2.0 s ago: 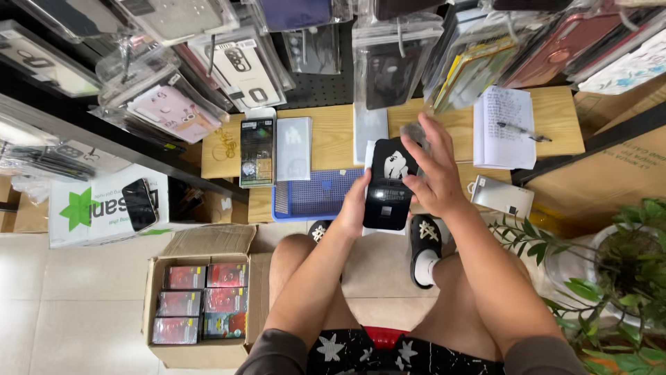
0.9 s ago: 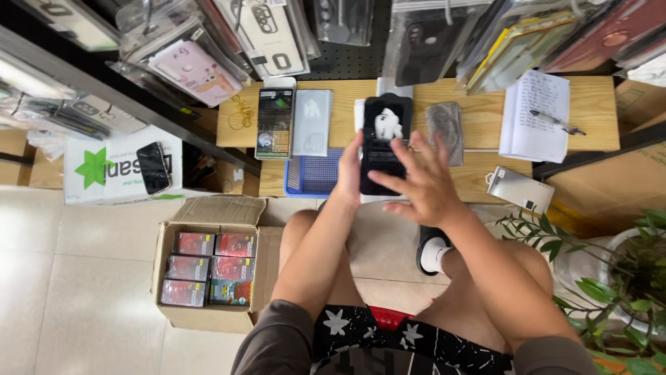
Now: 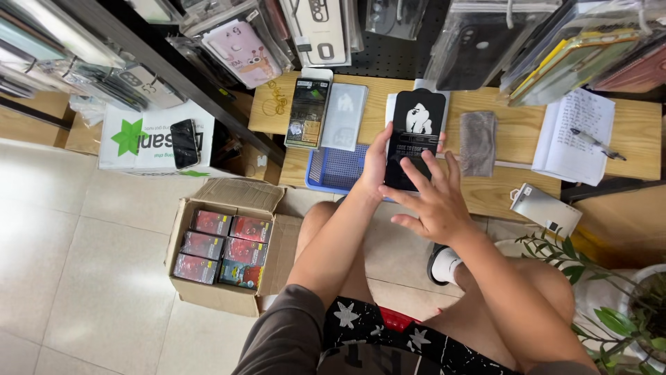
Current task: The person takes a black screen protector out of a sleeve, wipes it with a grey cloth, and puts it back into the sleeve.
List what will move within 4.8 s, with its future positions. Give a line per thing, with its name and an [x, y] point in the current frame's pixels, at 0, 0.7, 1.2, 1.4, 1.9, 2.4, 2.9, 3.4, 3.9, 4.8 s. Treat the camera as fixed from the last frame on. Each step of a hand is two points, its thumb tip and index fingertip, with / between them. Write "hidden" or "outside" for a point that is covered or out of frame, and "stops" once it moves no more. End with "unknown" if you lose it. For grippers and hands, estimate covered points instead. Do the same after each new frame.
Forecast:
black screen protector: [415, 140] [434, 178] [439, 184] [439, 180] [432, 170] [426, 163] [402, 140] [402, 140] [413, 145] [420, 150]
white translucent sleeve: [404, 141] [425, 172] [427, 179] [427, 177] [421, 170] [419, 164] [397, 147] [398, 148] [406, 151] [407, 153]
left hand: [393, 107]/[439, 128] [430, 154]/[450, 167] [441, 161]/[449, 165] [434, 155]/[448, 163] [421, 138]/[453, 157] [422, 135]/[446, 145] [380, 122]/[422, 127] [376, 119]/[426, 123] [388, 124]/[437, 129] [402, 134]/[433, 137]
right hand: [390, 218]/[379, 189] [441, 191]/[432, 153] [444, 188]/[444, 144] [448, 175]/[453, 133] [471, 168]/[476, 126] [462, 186]/[456, 144] [434, 225]/[418, 184] [435, 224]/[422, 186] [419, 224]/[408, 191] [417, 230]/[408, 197]

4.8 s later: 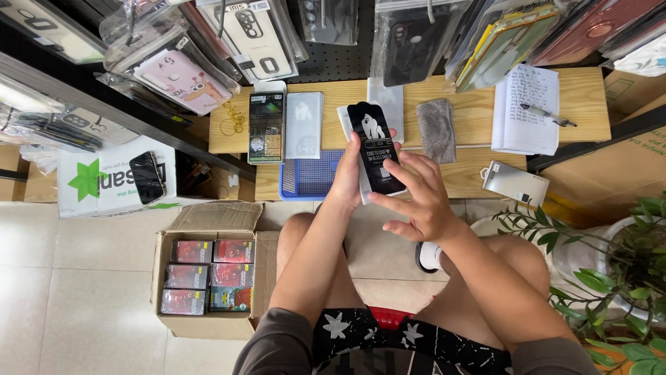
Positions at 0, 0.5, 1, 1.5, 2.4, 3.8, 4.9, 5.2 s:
black screen protector: [378, 149] [402, 164] [420, 177] [417, 173] [426, 178] stops
white translucent sleeve: [366, 154] [388, 161] [407, 170] [404, 167] [384, 153] [390, 168] stops
left hand: [357, 136]/[389, 134] [405, 174]/[389, 127] [433, 211]/[412, 135] [433, 209]/[409, 133] [392, 153]/[397, 150] [393, 157]/[403, 157] [394, 154]/[402, 154] [391, 152]/[400, 152]
right hand: [384, 230]/[370, 199] [422, 199]/[396, 169] [450, 161]/[425, 131] [432, 162]/[421, 128] [454, 154]/[422, 131] [458, 159]/[421, 141] [460, 149]/[413, 128] [459, 147]/[417, 132]

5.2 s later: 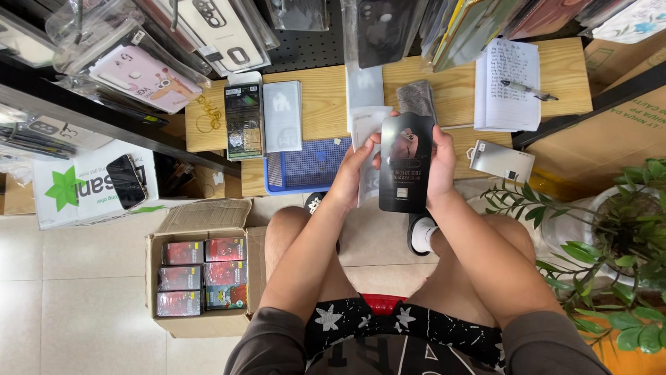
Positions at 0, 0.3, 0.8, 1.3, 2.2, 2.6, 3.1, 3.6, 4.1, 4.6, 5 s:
black screen protector: [406, 162] [406, 163] [395, 144] [375, 159] [365, 146] [386, 158] [373, 165] [357, 136] [323, 133] [368, 160] [385, 164]
white translucent sleeve: [369, 152] [367, 152] [381, 148] [368, 154] [355, 145] [374, 156] [360, 165] [342, 131] [310, 131] [359, 155] [367, 157]
grey cloth: [416, 108] [416, 108] [416, 108] [416, 108] [422, 124] [407, 114] [385, 127] [365, 161] [367, 186] [427, 120] [394, 131]
left hand: [372, 139]/[381, 138] [373, 138]/[381, 137] [402, 162]/[393, 123] [343, 135]/[398, 140] [340, 128]/[382, 124] [376, 139]/[397, 140] [366, 140]/[380, 141] [329, 131]/[361, 121] [294, 116]/[330, 100] [345, 131]/[388, 132] [370, 140]/[400, 142]
right hand: [438, 129]/[396, 116] [435, 132]/[398, 117] [406, 139]/[421, 102] [440, 107]/[431, 98] [427, 120]/[428, 108] [408, 112]/[411, 102] [379, 143]/[369, 128] [358, 180]/[345, 172] [378, 179]/[369, 172] [441, 114]/[446, 101] [411, 130]/[409, 119]

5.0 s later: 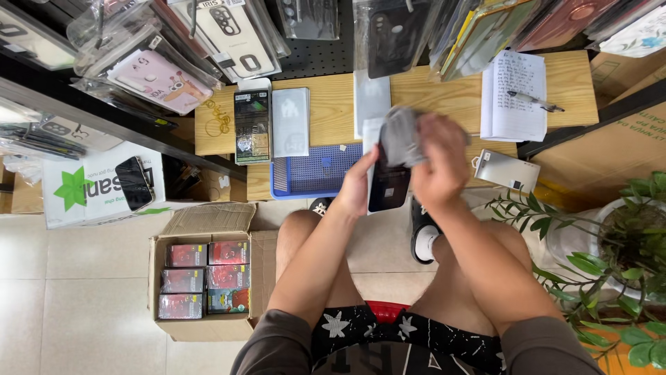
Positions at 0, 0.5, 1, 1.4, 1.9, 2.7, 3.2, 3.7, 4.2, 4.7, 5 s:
black screen protector: [391, 170] [383, 172] [375, 156] [342, 139] [366, 151] [332, 138] [394, 172] [384, 173] [345, 144] [356, 154] [364, 160]
white translucent sleeve: [374, 162] [368, 167] [363, 145] [330, 133] [354, 144] [322, 134] [384, 163] [376, 160] [337, 134] [348, 144] [354, 151]
grey cloth: [404, 138] [395, 138] [386, 158] [363, 193] [410, 162] [371, 188] [422, 136] [387, 155] [349, 210] [430, 146] [449, 120]
left hand: [377, 147]/[406, 149] [380, 155]/[391, 151] [347, 138]/[378, 136] [313, 126]/[353, 111] [346, 133]/[375, 123] [303, 126]/[326, 108] [395, 149]/[408, 147] [369, 152]/[389, 150] [318, 127]/[358, 113] [328, 132]/[372, 124] [334, 136]/[382, 129]
right hand: [419, 137]/[417, 126] [394, 156]/[389, 135] [369, 176]/[357, 161] [350, 212]/[336, 205] [416, 139]/[418, 139] [368, 176]/[383, 175] [422, 121]/[434, 127] [384, 153]/[398, 156] [357, 204]/[356, 201] [439, 131]/[442, 122] [457, 101]/[452, 111]

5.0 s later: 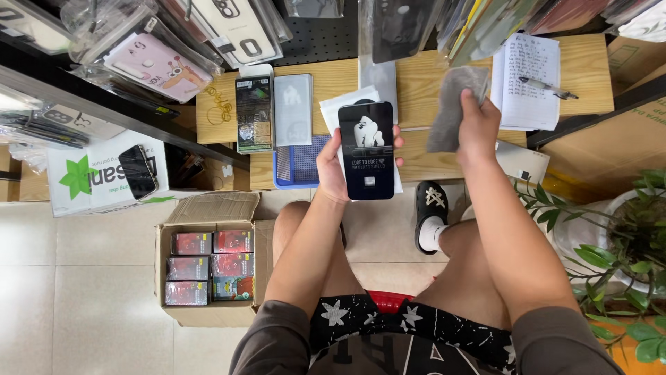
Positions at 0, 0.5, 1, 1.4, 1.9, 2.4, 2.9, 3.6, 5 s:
black screen protector: [367, 150] [374, 154] [373, 152] [374, 151] [372, 147] [372, 146] [373, 148] [378, 152] [387, 155]
white translucent sleeve: [358, 141] [365, 146] [365, 144] [366, 143] [363, 137] [363, 136] [365, 137] [368, 142] [379, 145]
grey cloth: [457, 108] [434, 106] [436, 103] stops
left hand: [337, 125]/[387, 118] [344, 125]/[396, 129] [346, 122]/[396, 125] [346, 119]/[396, 123] [344, 118]/[391, 117] [344, 114]/[391, 112] [349, 117]/[389, 116] [354, 122]/[393, 124] [362, 123]/[408, 131]
right hand: [466, 88]/[460, 99] [435, 91]/[439, 99] [440, 93]/[443, 97] [449, 84]/[455, 75] [424, 96]/[421, 111] [429, 100]/[421, 121] [411, 128]/[402, 118] [399, 141]/[398, 142] [432, 115]/[439, 120]

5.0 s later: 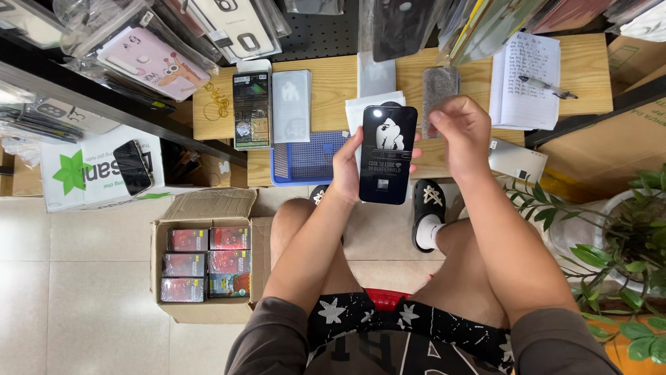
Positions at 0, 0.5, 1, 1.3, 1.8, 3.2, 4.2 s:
black screen protector: [387, 153] [404, 175] [425, 166] [448, 142] [446, 139] [472, 135] [468, 129]
white translucent sleeve: [379, 143] [397, 162] [395, 165] [382, 153] [386, 158] [387, 179] [393, 194]
left hand: [362, 121]/[408, 129] [394, 140]/[430, 151] [395, 141]/[412, 149] [378, 134]/[382, 139] [385, 133]/[385, 142] [396, 144]/[396, 145] [415, 170]/[414, 171]
right hand: [432, 113]/[440, 118] [433, 140]/[406, 119] [463, 164]/[409, 119] [478, 125]/[426, 96] [489, 105]/[428, 93] [534, 99]/[448, 86] [531, 85]/[452, 75]

